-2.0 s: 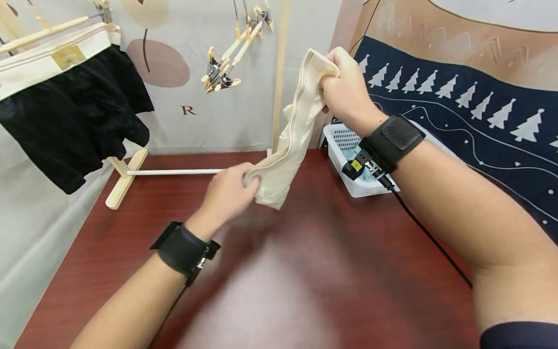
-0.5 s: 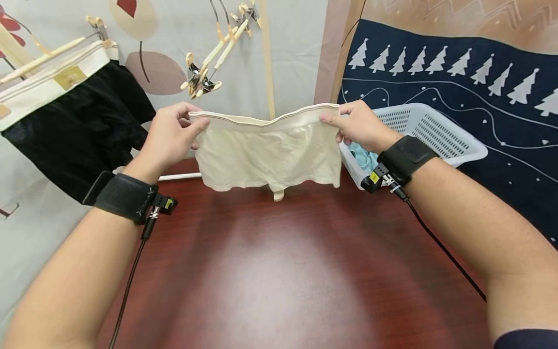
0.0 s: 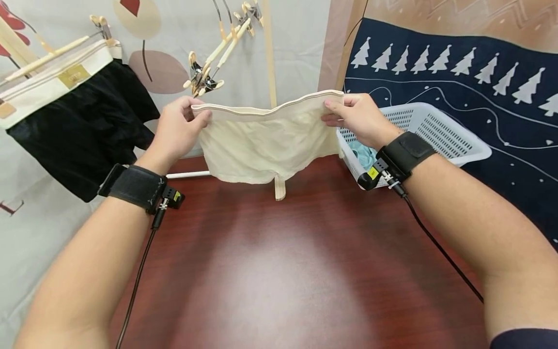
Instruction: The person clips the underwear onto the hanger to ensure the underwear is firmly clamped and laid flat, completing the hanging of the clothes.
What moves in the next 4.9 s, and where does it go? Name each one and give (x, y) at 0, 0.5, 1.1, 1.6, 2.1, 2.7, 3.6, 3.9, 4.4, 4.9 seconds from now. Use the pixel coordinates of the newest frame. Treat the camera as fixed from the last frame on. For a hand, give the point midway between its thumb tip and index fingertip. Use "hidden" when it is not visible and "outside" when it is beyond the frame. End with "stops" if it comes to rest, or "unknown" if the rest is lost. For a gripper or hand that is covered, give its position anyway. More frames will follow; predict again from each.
cream boxer briefs: (269, 141) (271, 180) (273, 220) (274, 226) (274, 228) (275, 227) (272, 222) stops
wooden clip hanger: (218, 49) (218, 49) (218, 49) (218, 49) (218, 49) (218, 49) (218, 49) (217, 48) (215, 41) (173, 37)
left hand: (210, 110) (226, 189) (232, 262) (233, 276) (233, 269) (234, 270) (187, 79) (203, 55) (211, 58) (171, 47)
right hand: (325, 107) (327, 179) (337, 239) (334, 253) (315, 223) (270, 88) (267, 91) stops

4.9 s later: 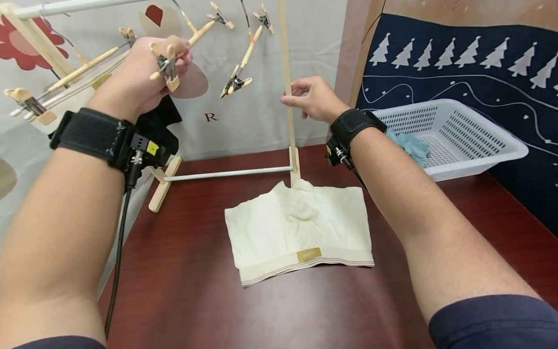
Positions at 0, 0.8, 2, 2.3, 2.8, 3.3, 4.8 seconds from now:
cream boxer briefs: (298, 229) (298, 229) (298, 229) (298, 229) (298, 229) (301, 212) (295, 206)
wooden clip hanger: (192, 41) (210, 165) (297, 239) (307, 250) (316, 270) (318, 273) (320, 280)
left hand: (190, 51) (196, 189) (269, 260) (275, 270) (290, 286) (318, 256) (362, 245)
right hand: (284, 94) (285, 91) (350, 208) (363, 221) (376, 249) (381, 261) (388, 274)

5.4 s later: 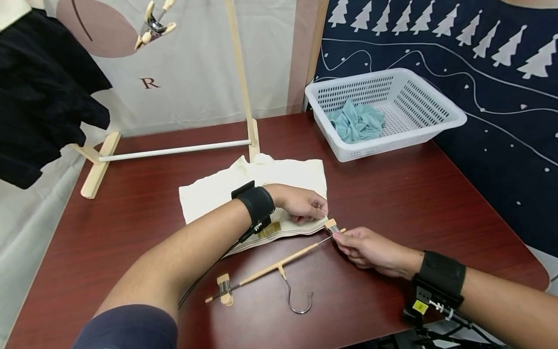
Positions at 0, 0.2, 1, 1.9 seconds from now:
cream boxer briefs: (257, 184) (257, 183) (257, 182) (259, 216)

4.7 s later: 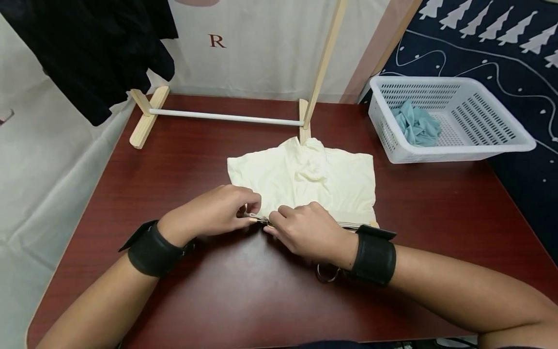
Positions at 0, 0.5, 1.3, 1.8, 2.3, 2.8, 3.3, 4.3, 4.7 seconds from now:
cream boxer briefs: (303, 181) (303, 181) (306, 189) (308, 188) (310, 189) (285, 184) (172, 108) (151, 25) (160, 16)
wooden clip hanger: (318, 231) (318, 229) (322, 237) (325, 238) (328, 238) (290, 190) (157, 6) outside outside
left hand: (251, 221) (251, 222) (249, 232) (278, 240) (281, 236) (238, 200) (108, 51) outside outside
right hand: (277, 230) (275, 229) (340, 71) (335, 27) (332, 36) stops

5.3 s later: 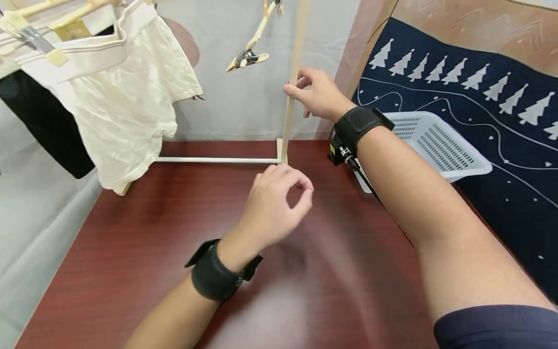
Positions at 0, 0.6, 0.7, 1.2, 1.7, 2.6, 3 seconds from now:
teal boxer briefs: hidden (379, 159) (377, 155) (374, 151) (378, 147) (387, 137) (377, 115)
left hand: (310, 194) (303, 204) (302, 203) (296, 199) (296, 199) (302, 203) (314, 163)
right hand: (292, 82) (381, 153) (382, 166) (383, 176) unknown

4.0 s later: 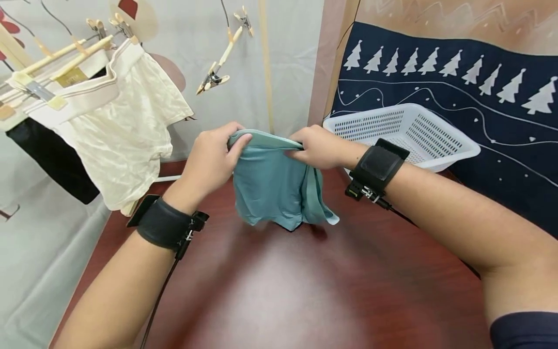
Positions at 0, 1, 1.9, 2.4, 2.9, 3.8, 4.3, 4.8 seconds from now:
teal boxer briefs: (275, 179) (261, 159) (273, 215) (274, 233) (276, 240) (272, 240) stops
wooden clip hanger: (228, 50) (228, 50) (228, 50) (228, 50) (228, 50) (224, 51) (191, 26) (173, 124)
left hand: (249, 137) (192, 121) (218, 242) (226, 293) (226, 256) (204, 75) (159, 51) (132, 164)
right hand: (293, 156) (326, 124) (333, 228) (340, 260) (343, 255) (340, 254) stops

